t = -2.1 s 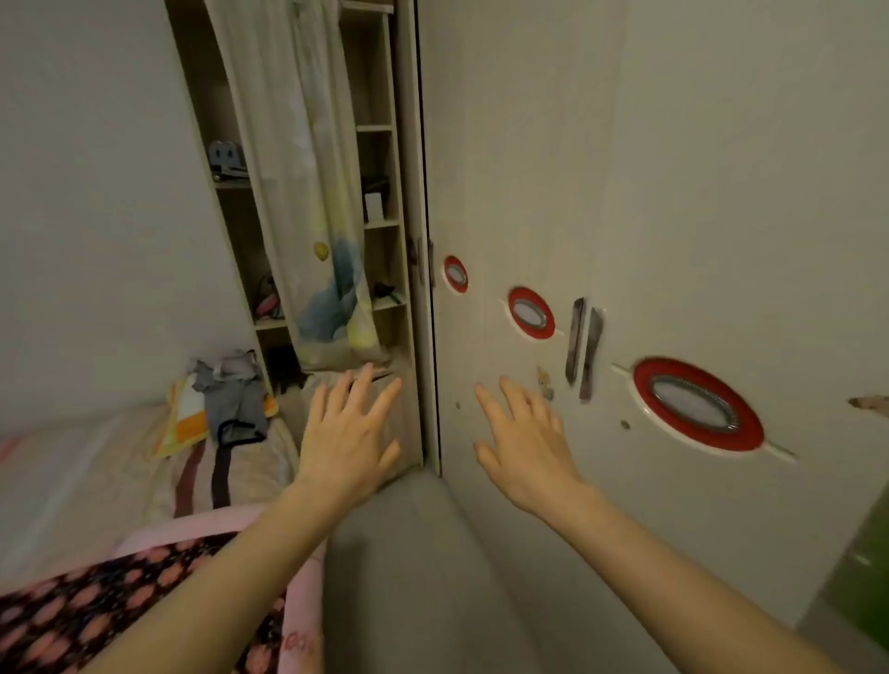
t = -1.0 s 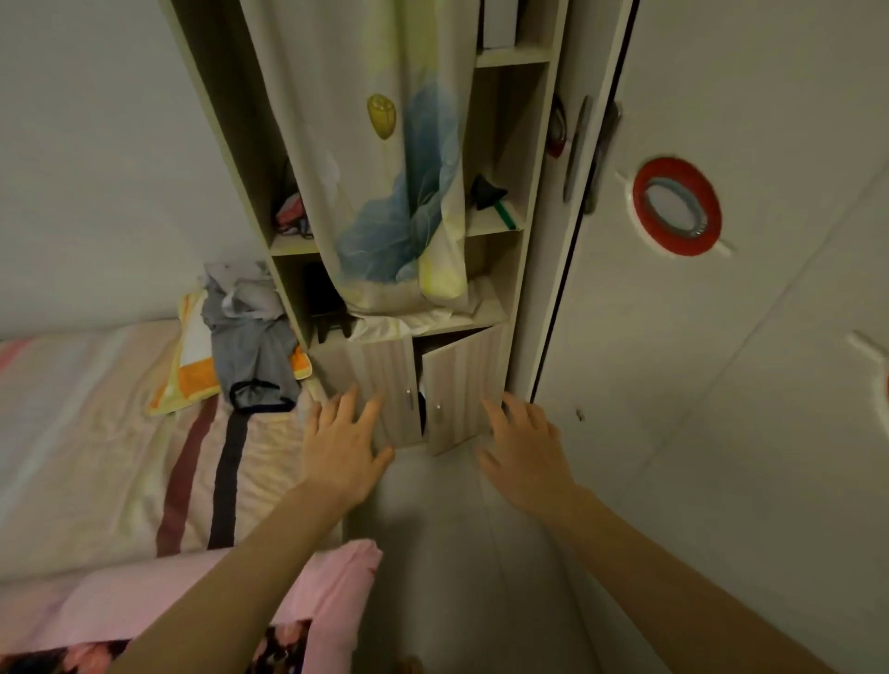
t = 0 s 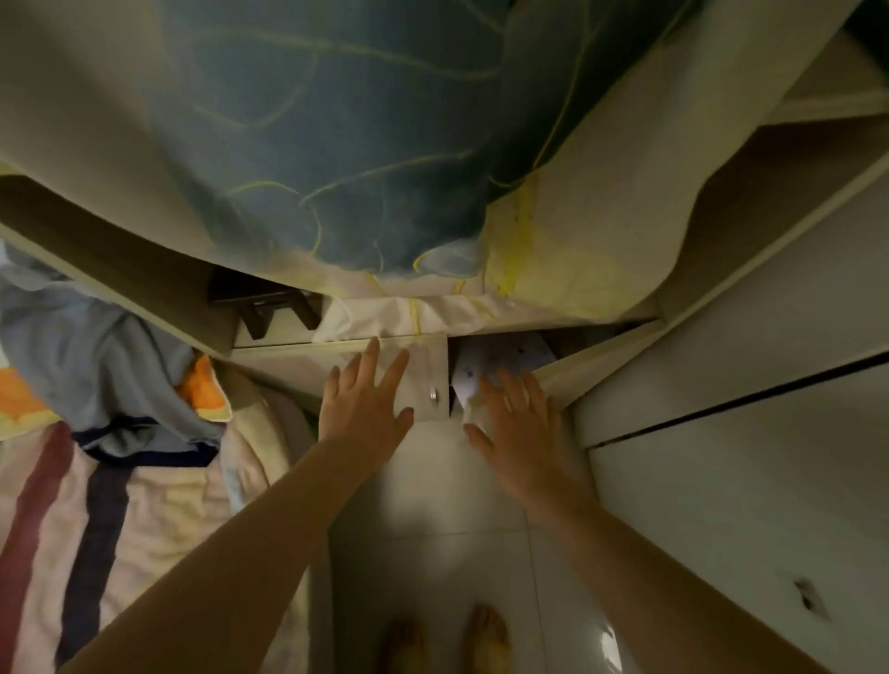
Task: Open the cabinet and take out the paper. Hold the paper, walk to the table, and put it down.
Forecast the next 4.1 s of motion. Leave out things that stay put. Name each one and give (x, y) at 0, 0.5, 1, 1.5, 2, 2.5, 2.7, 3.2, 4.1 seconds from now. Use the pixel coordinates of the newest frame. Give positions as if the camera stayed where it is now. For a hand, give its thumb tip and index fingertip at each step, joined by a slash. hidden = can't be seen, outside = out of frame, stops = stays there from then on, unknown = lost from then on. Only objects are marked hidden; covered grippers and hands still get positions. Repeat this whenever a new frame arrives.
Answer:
light wood cabinet door: (572, 377) (578, 408) (629, 426) (655, 426) stops
white printed paper: (495, 360) (495, 360) (495, 360) (495, 360) (495, 360) (488, 368) (491, 370) (505, 402) outside
left hand: (416, 401)/(406, 340) (419, 391)/(410, 329) (419, 403)/(409, 336) (425, 400)/(414, 338) (476, 425)/(467, 391) (478, 408)/(464, 376) (475, 418)/(463, 387) (474, 444)/(453, 409) outside/(500, 603)
right hand: (466, 421)/(481, 373) (519, 490)/(533, 463) (672, 546)/(685, 499) (550, 462)/(563, 426) (515, 414)/(528, 387) (516, 393)/(541, 368) (524, 396)/(560, 376) (539, 418)/(550, 400) outside/(711, 656)

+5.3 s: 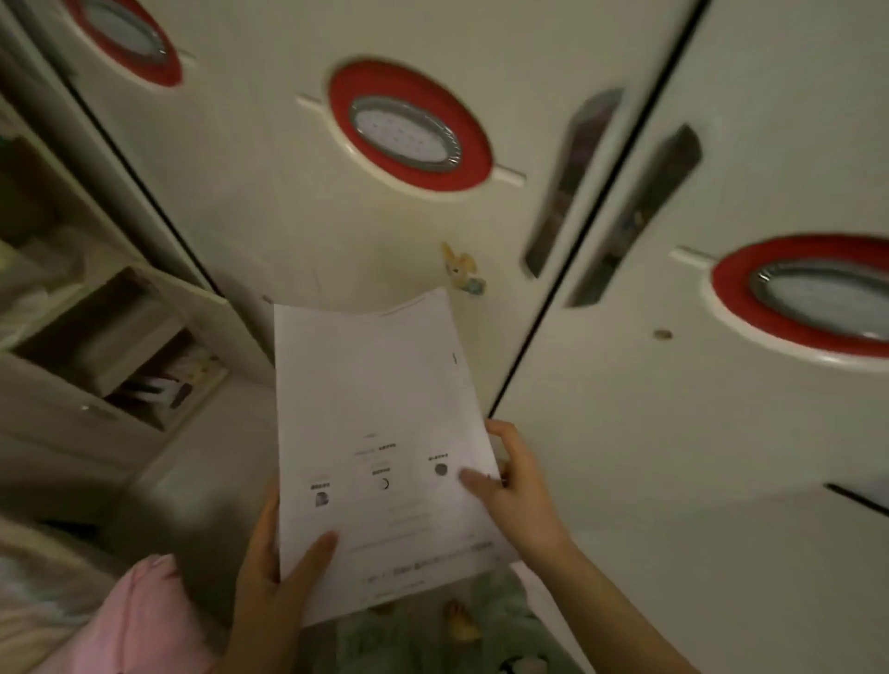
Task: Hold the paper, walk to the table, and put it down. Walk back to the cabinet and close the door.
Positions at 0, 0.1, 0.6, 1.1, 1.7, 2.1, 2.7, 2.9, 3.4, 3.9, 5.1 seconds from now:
white printed paper: (381, 452) (434, 459) (720, 608) outside hidden hidden hidden hidden hidden hidden hidden
left hand: (341, 529)/(303, 463) (386, 531)/(350, 462) (584, 599)/(586, 526) outside outside unknown
right hand: (458, 468)/(464, 430) (505, 490)/(520, 449) outside/(798, 671) outside unknown

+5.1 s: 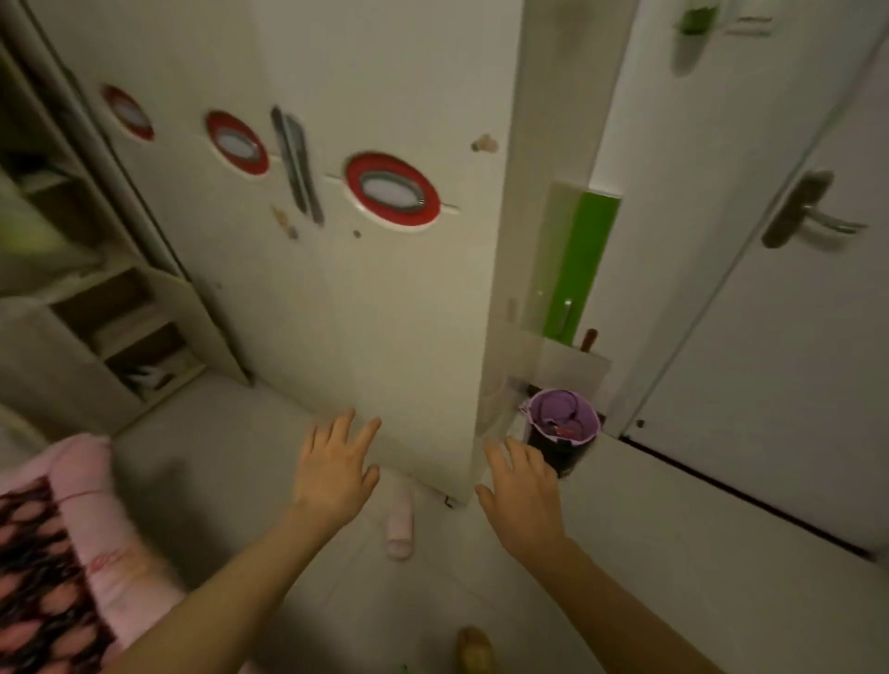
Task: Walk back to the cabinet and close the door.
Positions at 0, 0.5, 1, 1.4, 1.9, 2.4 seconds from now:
left hand: (379, 459)/(375, 414) (216, 398)/(191, 377) (84, 345)/(63, 327) (52, 305)/(36, 289) (43, 279)/(33, 270) (62, 307)/(44, 293)
right hand: (478, 485)/(487, 437) (305, 359)/(298, 327) (167, 310)/(164, 286) (120, 272)/(128, 256) (125, 257)/(132, 243) (167, 284)/(173, 268)

